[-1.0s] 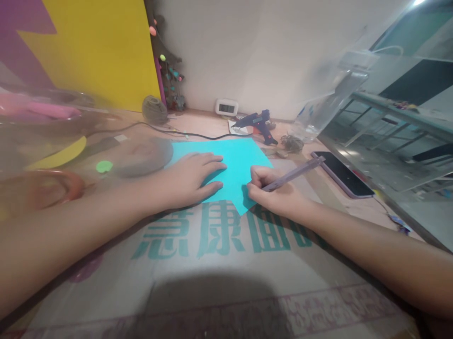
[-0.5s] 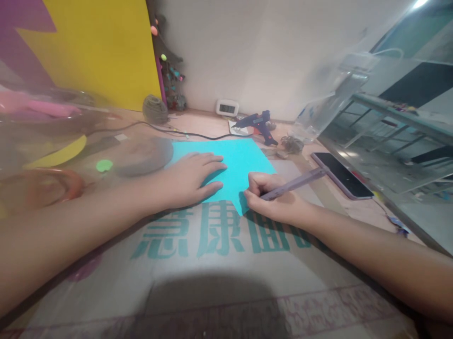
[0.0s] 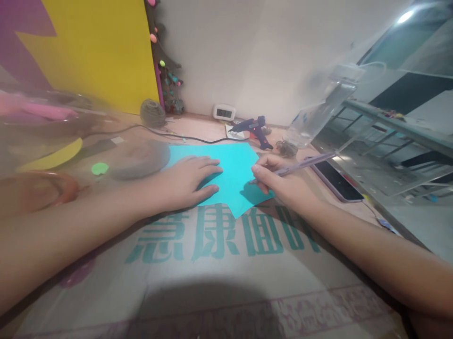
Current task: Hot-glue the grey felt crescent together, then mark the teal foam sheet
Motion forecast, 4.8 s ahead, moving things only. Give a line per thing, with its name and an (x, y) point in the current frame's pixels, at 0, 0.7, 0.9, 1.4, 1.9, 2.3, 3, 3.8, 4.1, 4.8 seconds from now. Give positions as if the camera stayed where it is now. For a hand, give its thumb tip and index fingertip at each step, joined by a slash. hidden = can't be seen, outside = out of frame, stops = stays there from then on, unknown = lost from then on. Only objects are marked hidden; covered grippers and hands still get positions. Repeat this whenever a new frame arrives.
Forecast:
purple pen: (299, 167) (299, 182) (291, 187) (292, 187) (292, 187) (288, 188) (290, 184) (291, 183) (291, 182) (295, 183)
right hand: (251, 167)/(262, 178) (253, 183)/(268, 188) (248, 189)/(263, 192) (250, 189)/(264, 193) (250, 188)/(264, 193) (243, 189)/(260, 194) (251, 193)/(265, 195) (250, 187)/(265, 192) stops

